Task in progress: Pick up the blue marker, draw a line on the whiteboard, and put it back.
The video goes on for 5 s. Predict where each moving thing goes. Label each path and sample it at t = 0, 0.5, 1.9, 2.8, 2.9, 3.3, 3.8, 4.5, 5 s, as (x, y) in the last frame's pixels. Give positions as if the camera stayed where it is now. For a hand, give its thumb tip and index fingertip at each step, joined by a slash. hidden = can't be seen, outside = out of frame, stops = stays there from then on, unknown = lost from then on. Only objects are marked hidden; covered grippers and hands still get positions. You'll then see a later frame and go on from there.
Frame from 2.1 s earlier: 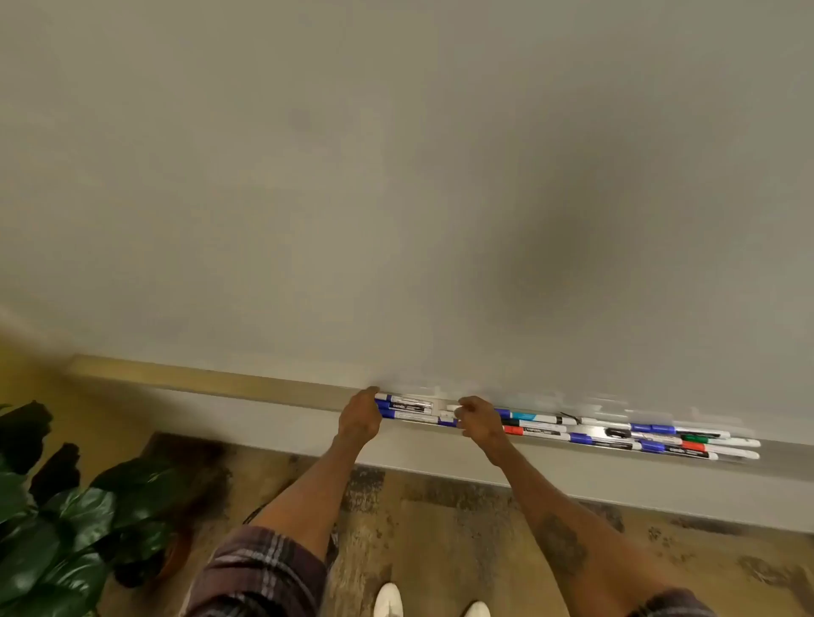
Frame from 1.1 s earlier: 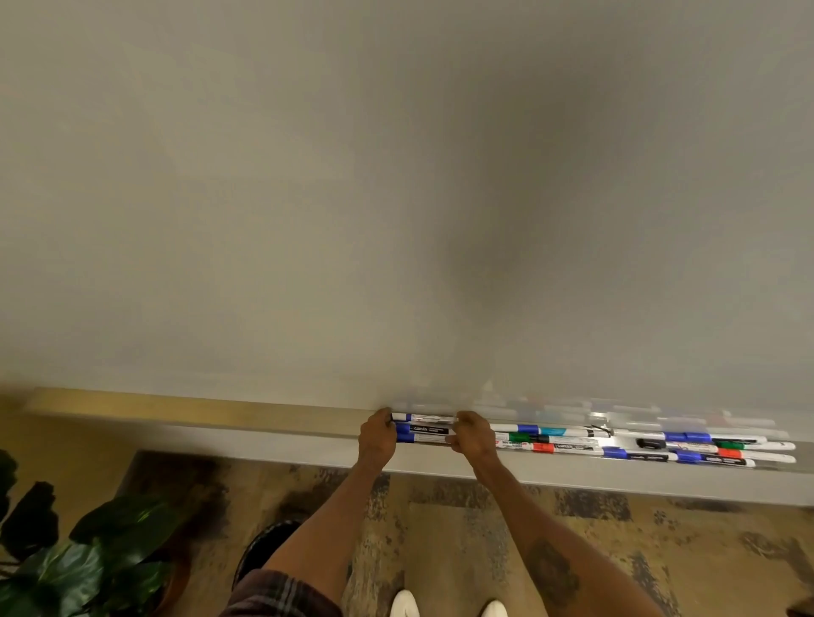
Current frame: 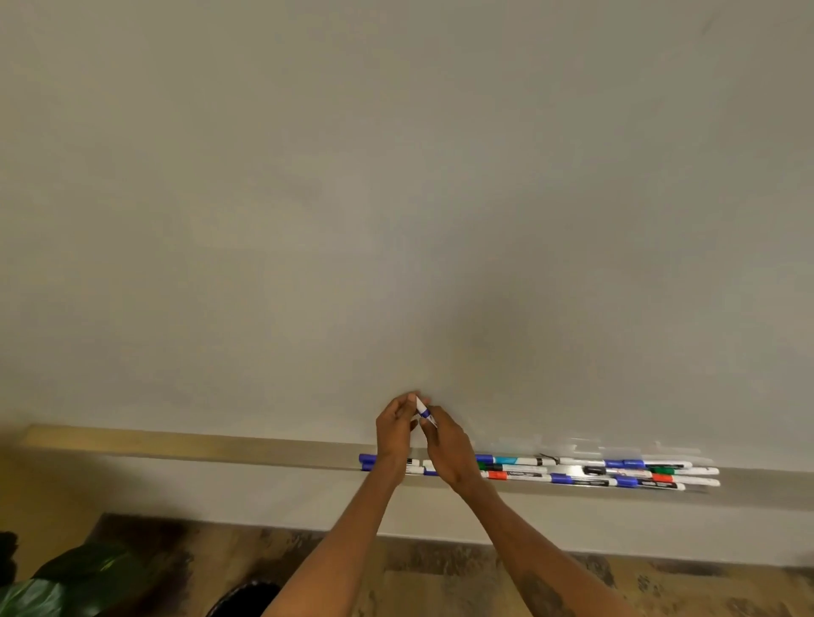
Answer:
blue marker with white cap and red label: (427, 415) (479, 349) (565, 1) (526, 41) outside (509, 102) (484, 132) (492, 189) (491, 233)
left hand: (415, 400)/(421, 397) (463, 326)/(474, 319) outside outside outside outside (355, 53)/(351, 34) (381, 154)/(384, 136) (396, 200)/(401, 182)
right hand: (422, 419)/(424, 412) (464, 345)/(463, 333) outside (510, 10)/outside outside (495, 98)/(495, 79) (474, 137)/(461, 121) (463, 190)/(458, 178) (455, 235)/(451, 218)

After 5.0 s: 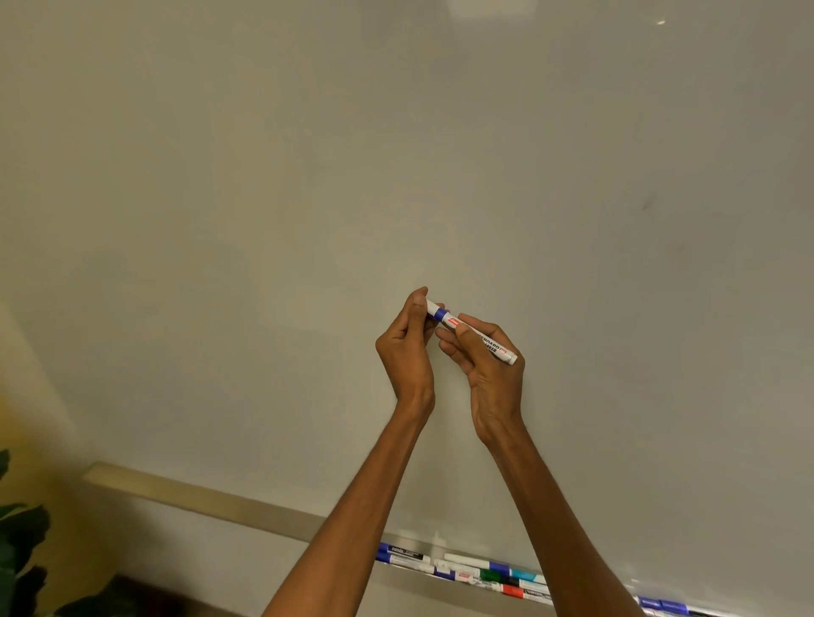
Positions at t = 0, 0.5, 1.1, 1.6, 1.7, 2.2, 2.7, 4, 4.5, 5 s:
blue marker with white cap and red label: (471, 333) (369, 366) (207, 489) outside outside outside outside hidden hidden hidden
blue-capped marker with black label: (403, 552) (403, 552) (403, 552) (403, 552) (403, 552) (403, 552) (403, 552) (403, 552) (396, 527) (422, 483)
left hand: (419, 304)/(424, 291) (350, 330)/(359, 320) (218, 461)/(236, 452) outside outside outside (254, 614)/(264, 612) (368, 545)/(368, 533) (365, 506)/(369, 500) (404, 466)/(413, 456)
right hand: (459, 332)/(459, 319) (403, 355)/(385, 349) (257, 491)/(253, 483) outside outside outside (304, 600)/(300, 603) (416, 561)/(420, 550) (419, 538)/(421, 538) (411, 483)/(410, 480)

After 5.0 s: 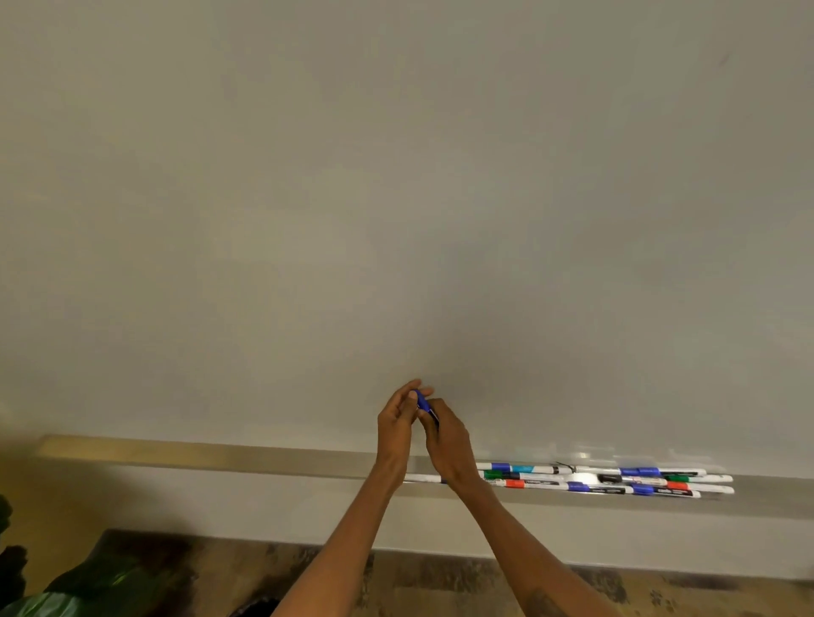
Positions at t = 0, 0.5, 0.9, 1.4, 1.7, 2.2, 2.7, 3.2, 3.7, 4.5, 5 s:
blue-capped marker with black label: (429, 408) (455, 350) (492, 261) (537, 100) (574, 80) (503, 56) (486, 131) (509, 83) (479, 189) (392, 229) (334, 275)
left hand: (415, 397)/(422, 385) (443, 329)/(454, 322) (428, 180)/(440, 174) outside outside outside outside outside (378, 68)/(385, 58) (309, 191)/(317, 173) (231, 259)/(237, 243)
right hand: (422, 412)/(420, 408) (455, 349)/(452, 352) (498, 258)/(501, 231) (564, 76)/(562, 28) (587, 20)/(563, 10) outside (489, 69)/(497, 63) (517, 32)/(527, 3) (477, 156)/(462, 140) (362, 212)/(360, 203) (279, 273)/(275, 265)

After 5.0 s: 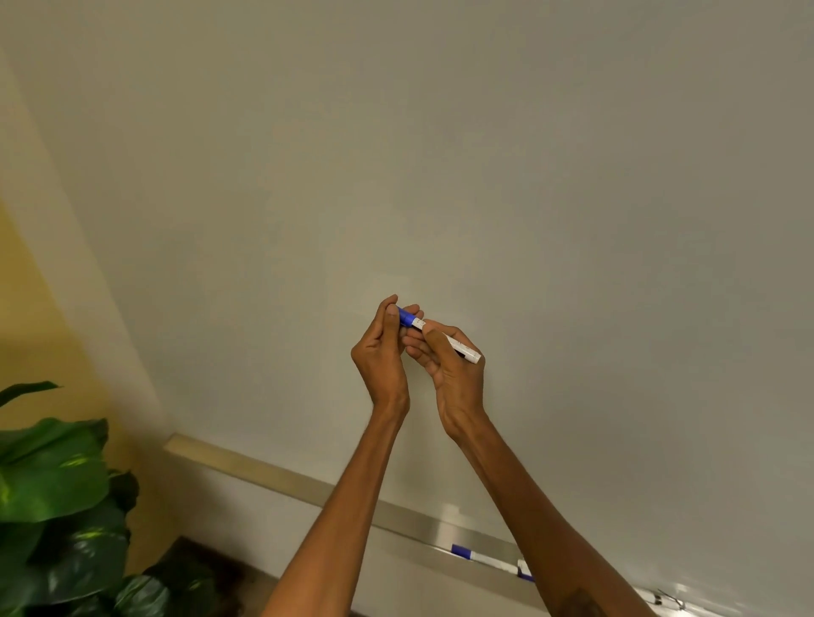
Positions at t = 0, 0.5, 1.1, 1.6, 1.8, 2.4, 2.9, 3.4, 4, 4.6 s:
blue-capped marker with black label: (439, 336) (349, 413) (329, 606) outside outside outside outside outside hidden hidden
blue-capped marker with black label: (485, 560) (485, 560) (485, 560) (485, 560) (485, 560) (485, 560) (485, 560) (477, 553) (469, 528) (511, 480)
left hand: (390, 314)/(393, 302) (293, 395)/(299, 386) (231, 596)/(244, 585) outside outside (384, 576)/(390, 573) (450, 559)/(448, 543) (447, 542)/(447, 532) (452, 512)/(454, 508) (497, 464)/(505, 457)
right hand: (424, 331)/(419, 324) (342, 423)/(333, 419) (306, 613)/(304, 606) outside outside (432, 578)/(427, 577) (523, 583)/(518, 567) (494, 561)/(487, 549) (481, 543)/(477, 536) (510, 483)/(503, 472)

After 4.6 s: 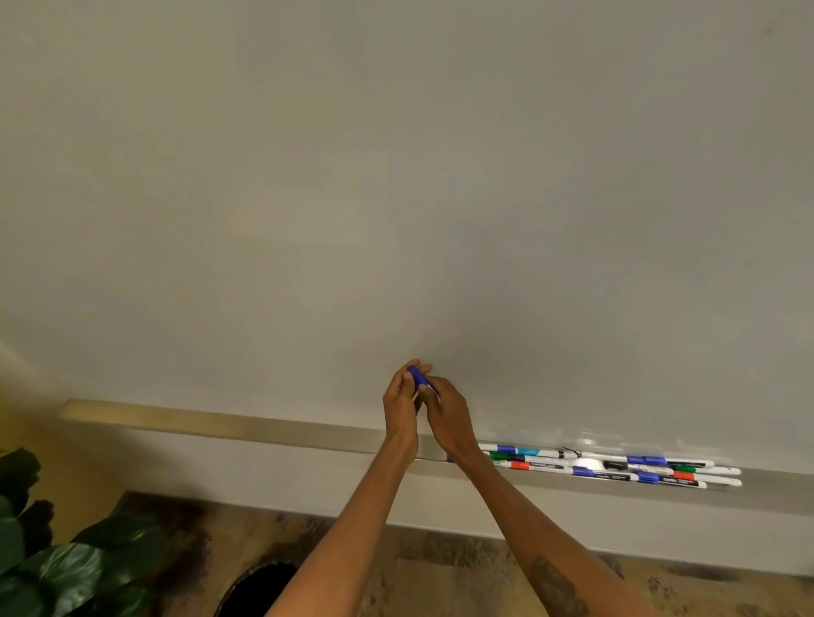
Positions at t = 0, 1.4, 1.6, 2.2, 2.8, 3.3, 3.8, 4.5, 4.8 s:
blue-capped marker with black label: (426, 385) (490, 289) (493, 265) (497, 253) (609, 69) (606, 61) (558, 24) (587, 35) (574, 23)
left hand: (411, 374)/(421, 365) (441, 273)/(455, 261) (462, 259)/(477, 257) (486, 226)/(495, 228) (452, 13)/(481, 8) outside outside outside (467, 9)/outside
right hand: (425, 389)/(420, 379) (485, 287)/(481, 282) (487, 267)/(490, 252) (493, 249)/(499, 236) (593, 68)/(609, 26) (602, 27)/(583, 23) outside (570, 11)/outside (563, 23)/outside

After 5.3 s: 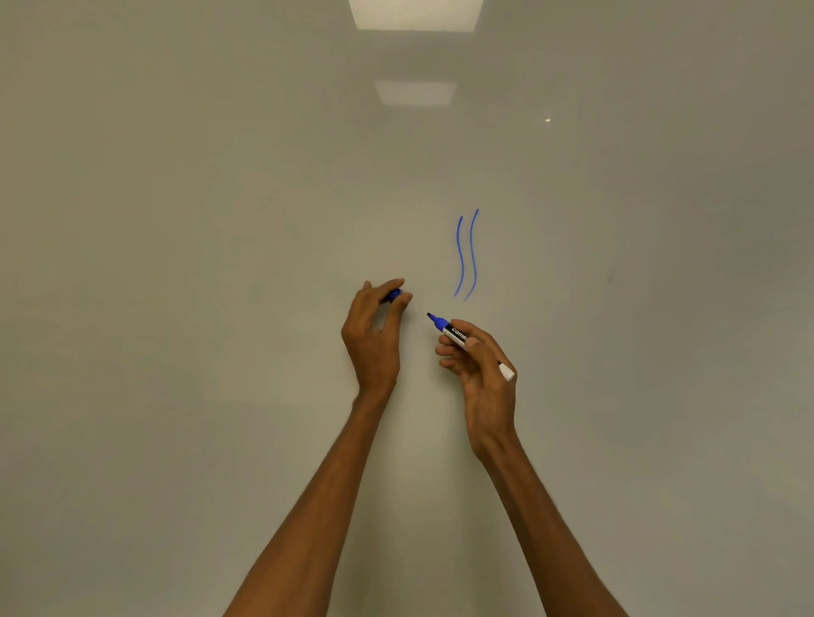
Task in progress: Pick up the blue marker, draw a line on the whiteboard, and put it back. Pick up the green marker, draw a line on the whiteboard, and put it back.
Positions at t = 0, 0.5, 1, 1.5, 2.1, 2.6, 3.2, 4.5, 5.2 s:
blue-capped marker with black label: (472, 347) (420, 382) (389, 395) (327, 411) (224, 471) (196, 572) outside outside outside
left hand: (401, 296)/(396, 284) (363, 346)/(368, 337) (335, 364)/(343, 358) (270, 388)/(280, 382) (186, 452)/(192, 451) (152, 552)/(160, 557) outside outside outside
right hand: (469, 342)/(454, 327) (422, 378)/(406, 367) (387, 392)/(378, 380) (322, 409)/(311, 401) (245, 486)/(245, 475) (218, 588)/(216, 578) outside outside outside

